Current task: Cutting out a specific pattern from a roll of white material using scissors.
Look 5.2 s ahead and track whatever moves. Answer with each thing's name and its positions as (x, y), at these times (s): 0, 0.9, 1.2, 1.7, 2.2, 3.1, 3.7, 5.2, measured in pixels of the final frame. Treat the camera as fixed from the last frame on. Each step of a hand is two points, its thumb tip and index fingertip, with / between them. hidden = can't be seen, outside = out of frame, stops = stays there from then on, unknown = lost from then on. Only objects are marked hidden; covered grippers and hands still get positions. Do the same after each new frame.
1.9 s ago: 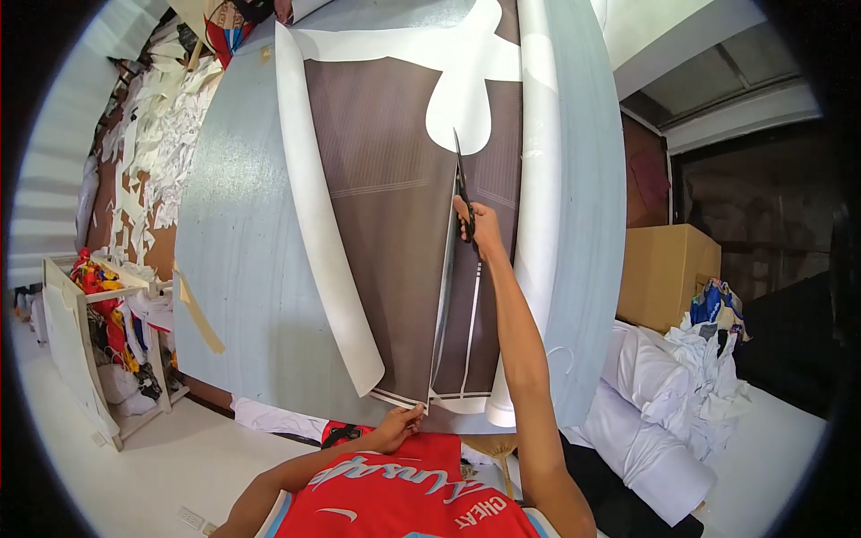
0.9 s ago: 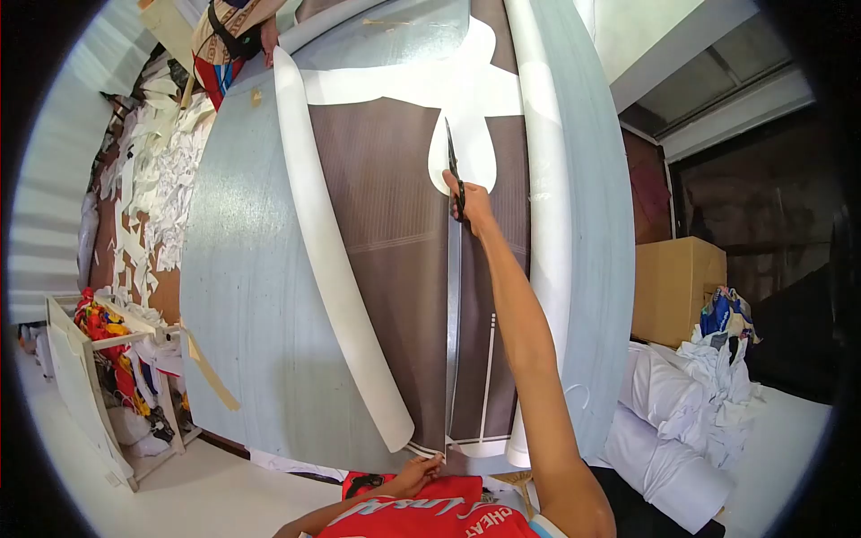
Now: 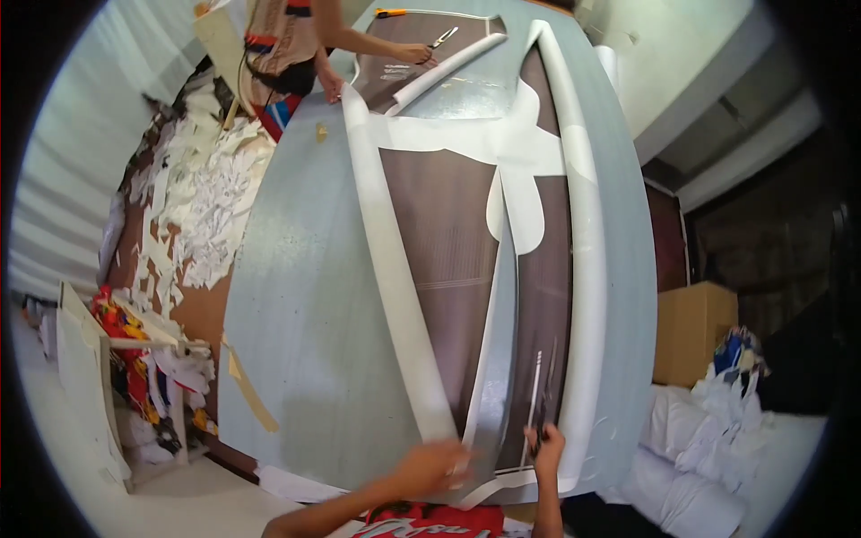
black-handled scissors: (542, 410) (412, 534) (335, 518) (226, 380) (259, 275) (265, 248) (282, 236) (312, 213)
plain brown paper panel with white back: (437, 276) (387, 300) (347, 285) (339, 265) (357, 244) (336, 243) (342, 239) (373, 244)
left hand: (470, 470)/(473, 452) (350, 339)/(338, 317) (321, 340)/(321, 316) (291, 289)/(295, 280) (306, 229)/(307, 217) (283, 231)/(284, 236) (278, 226)/(279, 230) (299, 204)/(301, 212)
right hand: (523, 427)/(539, 441) outside (313, 514)/(310, 524) (216, 388)/(214, 393) (245, 279)/(241, 285) (247, 253)/(243, 266) (264, 245)/(267, 261) (299, 221)/(307, 236)

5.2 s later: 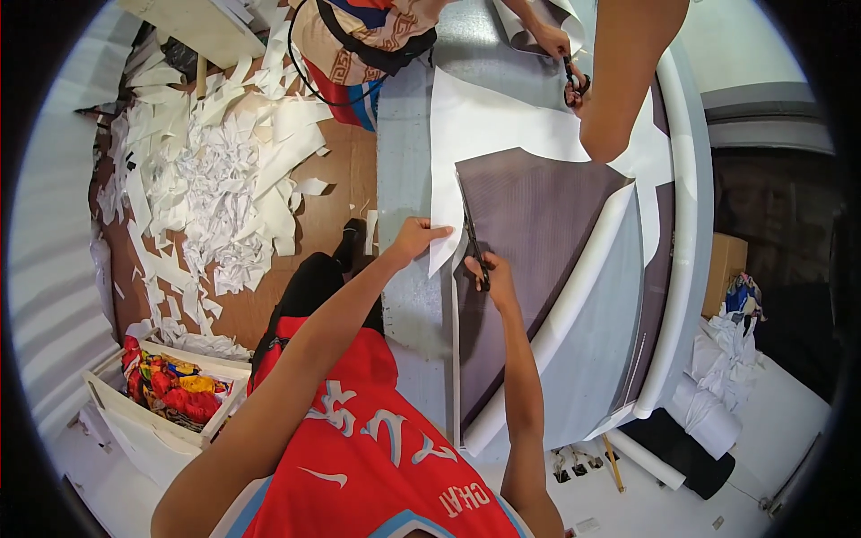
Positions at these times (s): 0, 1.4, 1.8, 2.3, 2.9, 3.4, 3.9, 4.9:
black-handled scissors: (474, 242) (407, 200) (412, 198) (418, 197) (443, 193) (461, 196) (474, 189) (513, 182)
left hand: (449, 231)/(446, 234) (407, 175)/(444, 172) (435, 179)/(467, 169) (420, 182)/(434, 171) (426, 181)/(439, 172) (436, 184)/(455, 181) (428, 187)/(449, 182) (428, 192)/(451, 182)
right hand: (465, 257)/(472, 268) (387, 199)/(374, 212) (389, 193)/(374, 209) (397, 191)/(381, 208) (423, 185)/(405, 200) (444, 188)/(430, 198) (464, 181)/(445, 192) (504, 171)/(486, 183)

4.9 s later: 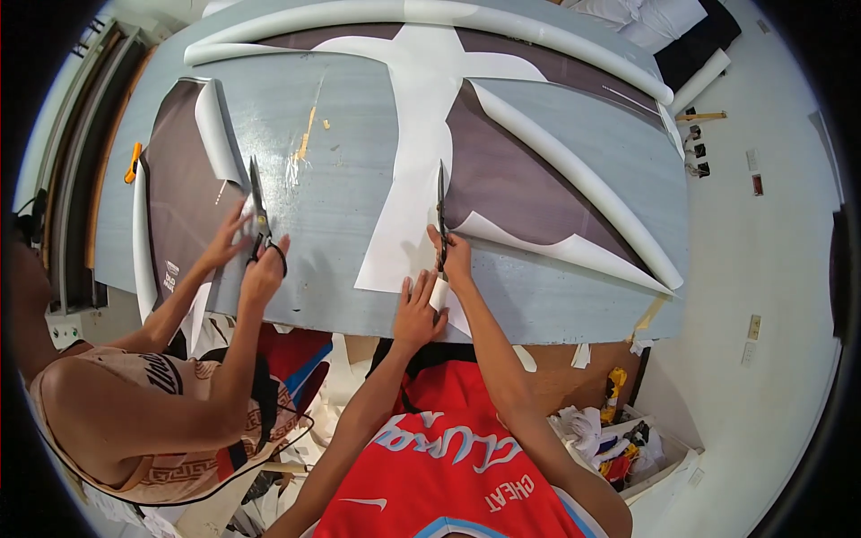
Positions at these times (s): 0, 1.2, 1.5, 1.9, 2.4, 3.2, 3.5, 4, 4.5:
black-handled scissors: (441, 219) (439, 156) (439, 143) (444, 125) (446, 113) (498, 259) (541, 323) (622, 307) (631, 346)
plain brown paper panel with white back: (538, 191) (538, 191) (538, 191) (538, 191) (538, 191) (538, 191) (538, 191) (620, 258) (680, 429)
left hand: (446, 312)/(436, 285) (448, 312)/(438, 280) (448, 312)/(438, 279) (449, 314)/(439, 281) (447, 313)/(439, 281) (449, 316)/(438, 280) (455, 252)/(441, 240) (552, 223)/(543, 219) outside/(613, 533)
right hand: (429, 229)/(441, 250) (429, 164)/(437, 189) (429, 150)/(437, 173) (434, 131)/(439, 154) (436, 114)/(440, 137) (477, 279)/(497, 286) (530, 352)/(539, 339) (596, 329)/(604, 315) (647, 330)/(661, 315)

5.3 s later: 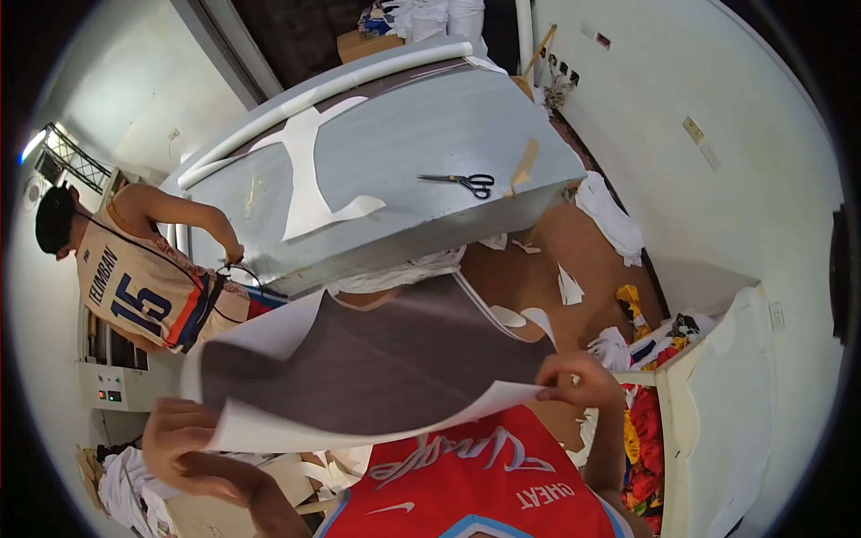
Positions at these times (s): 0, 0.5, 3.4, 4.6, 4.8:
plain brown paper panel with white back: (390, 360) (624, 432) (757, 391) (708, 431) (713, 433)
left hand: (239, 488)/(222, 436) (495, 487)/(531, 446) (797, 153)/(789, 129) (728, 291)/(728, 286) (735, 302)/(740, 287)
right hand: (541, 401)/(544, 387) (661, 483)/(663, 480) unknown

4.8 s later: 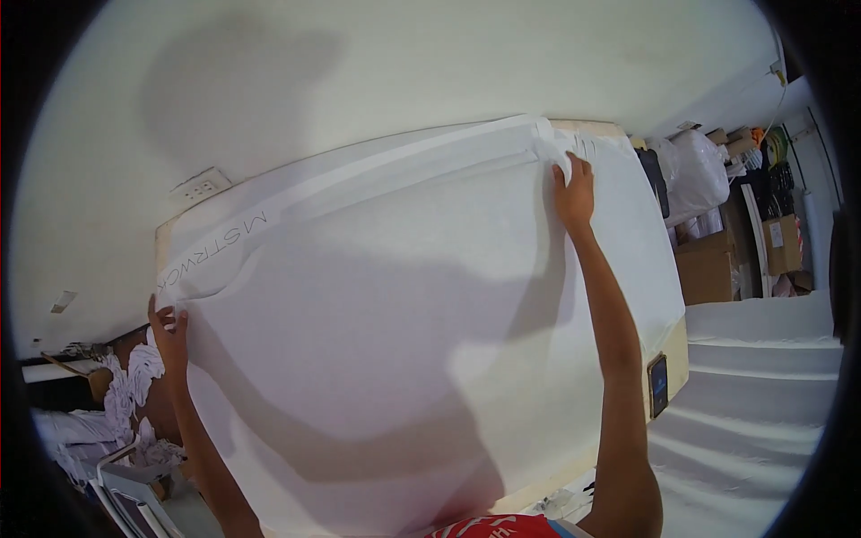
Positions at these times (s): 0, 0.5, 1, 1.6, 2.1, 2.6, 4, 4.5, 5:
plain brown paper panel with white back: (390, 336) (388, 359) (413, 369) (362, 409) stops
brown paper panel with logos and white back: hidden (159, 528) (159, 528) (159, 528) (159, 528) (159, 528) outside (117, 504) (123, 526)
left hand: (183, 317)/(166, 299) (288, 327)/(262, 292) (348, 452)/(312, 428) (327, 433)/(287, 417) (264, 536)/(278, 535) outside unknown
right hand: (556, 167)/(564, 158) (466, 228)/(467, 190) (411, 450)/(410, 413) (492, 444)/(507, 418) (389, 516)/(380, 497) outside/(321, 536) outside/(132, 533) unknown

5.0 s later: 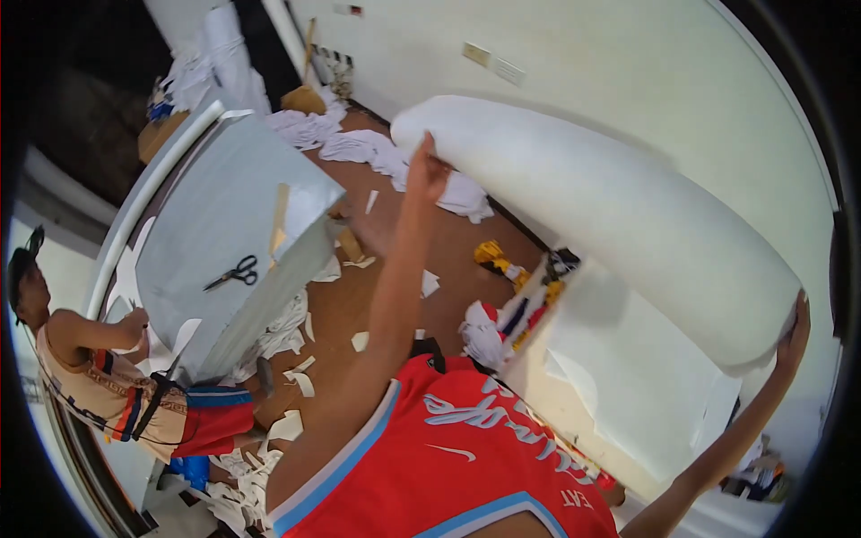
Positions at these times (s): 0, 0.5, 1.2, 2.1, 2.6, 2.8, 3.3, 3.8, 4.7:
brown paper panel with logos and white back: (612, 215) (738, 282) (644, 336) (629, 352) (607, 360) (610, 355) (607, 358) (601, 357) (620, 354)
left hand: (425, 134)/(437, 131) (576, 56)/(580, 61) (534, 273)/(534, 273) (494, 323)/(489, 306) (469, 326)/(458, 310) (469, 323)/(460, 308) (474, 335)/(463, 319) (464, 343)/(456, 330) (497, 341)/(492, 328)

